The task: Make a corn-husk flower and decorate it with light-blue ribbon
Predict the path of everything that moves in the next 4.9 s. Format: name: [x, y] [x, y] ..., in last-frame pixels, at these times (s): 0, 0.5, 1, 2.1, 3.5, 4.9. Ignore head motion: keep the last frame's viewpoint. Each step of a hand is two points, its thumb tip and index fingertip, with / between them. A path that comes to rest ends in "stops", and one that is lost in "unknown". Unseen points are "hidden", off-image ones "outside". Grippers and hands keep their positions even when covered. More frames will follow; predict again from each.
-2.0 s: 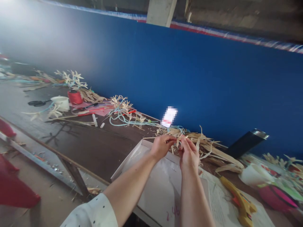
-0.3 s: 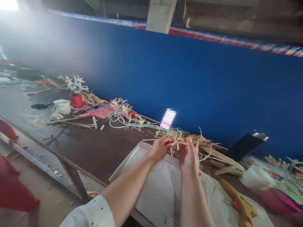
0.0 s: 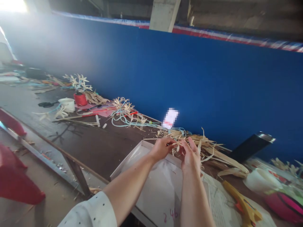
small corn-husk flower: [178, 144] [179, 146] [179, 145] [174, 138] [174, 141] [175, 138]
left hand: [177, 144]/[178, 145] [178, 147]/[180, 147] [177, 145]/[178, 144] [174, 139]/[172, 138] [173, 141]/[172, 142] [176, 142]/[175, 141]
right hand: [183, 141]/[189, 137] [183, 142]/[188, 138] [188, 139]/[187, 138] [171, 142]/[170, 139] [171, 142]/[170, 142] [172, 143]/[170, 141]

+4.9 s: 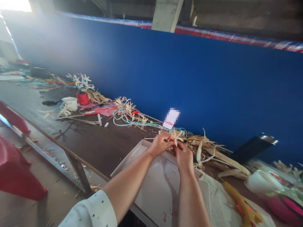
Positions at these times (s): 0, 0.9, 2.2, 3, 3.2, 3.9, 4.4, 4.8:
left hand: [177, 142]/[176, 141] [171, 138]/[171, 138] [170, 138]/[171, 139] [171, 138]/[170, 139] [171, 137]/[170, 138] [174, 140]/[172, 135] [174, 138]/[172, 136] [173, 139]/[172, 139]

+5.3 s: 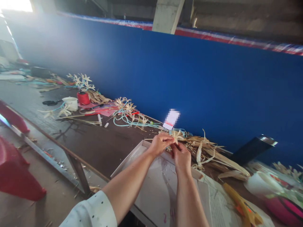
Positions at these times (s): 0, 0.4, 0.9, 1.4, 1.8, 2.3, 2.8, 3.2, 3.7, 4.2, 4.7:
small corn-husk flower: [175, 138] [174, 137] [173, 139] [178, 147] [178, 149] stops
left hand: [175, 141]/[174, 140] [176, 140]/[173, 139] [174, 139]/[173, 140] [179, 148]/[176, 149] [179, 150]/[177, 150] [179, 149]/[178, 150] [178, 150]/[177, 150] [178, 151]/[177, 152] [176, 153]/[176, 153] [178, 154]/[177, 155] [177, 152]/[176, 152]
right hand: [172, 142]/[170, 143] [171, 142]/[170, 142] [178, 144]/[180, 139] [185, 142]/[183, 142] [185, 143]/[184, 145] [188, 142]/[183, 143] [184, 144]/[183, 146] [184, 144]/[181, 146] [182, 144]/[180, 144] stops

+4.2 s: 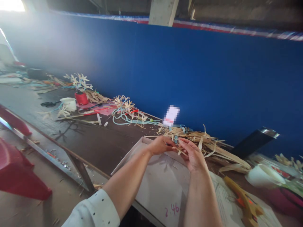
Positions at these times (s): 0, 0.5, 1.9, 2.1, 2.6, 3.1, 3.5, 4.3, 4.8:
left hand: [178, 150]/[177, 151] [177, 148]/[176, 148] [177, 147]/[175, 147] [177, 148]/[175, 147] [178, 150]/[178, 149] [177, 145]/[175, 146] [177, 146]/[176, 147] [177, 144]/[177, 144] [178, 146]/[177, 146]
right hand: [180, 141]/[180, 138] [182, 139]/[180, 139] [182, 139]/[180, 136] [180, 140]/[179, 140] [179, 140]/[179, 142] [183, 139]/[181, 139] [182, 140]/[182, 141] [187, 137]/[182, 137] [182, 140]/[181, 140]

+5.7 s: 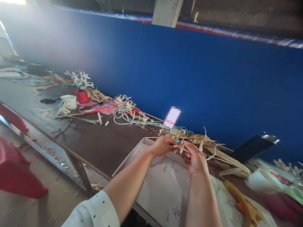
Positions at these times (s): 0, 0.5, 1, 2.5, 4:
small corn-husk flower: [181, 147] [180, 144] [179, 143] [179, 142] [176, 142]
left hand: [180, 148]/[179, 149] [181, 146]/[178, 147] [177, 143]/[177, 142] stops
right hand: [185, 142]/[183, 143] [194, 139]/[187, 139] [185, 141]/[182, 145] [183, 143]/[181, 149] [176, 144]/[177, 147]

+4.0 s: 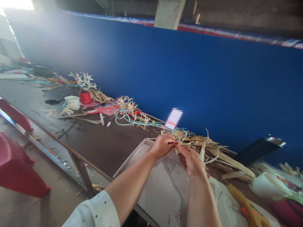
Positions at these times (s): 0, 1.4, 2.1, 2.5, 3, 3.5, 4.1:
small corn-husk flower: [178, 144] [179, 140] [174, 136] [176, 137] [179, 138] stops
left hand: [177, 143]/[179, 144] [182, 143]/[179, 142] [177, 137]/[175, 139] [179, 140]/[177, 138] [178, 137]/[177, 136] stops
right hand: [177, 145]/[178, 148] [186, 143]/[186, 144] [174, 144]/[173, 142] [175, 143]/[173, 142] [179, 140]/[179, 140] [176, 141]/[175, 141] [175, 141]/[174, 141]

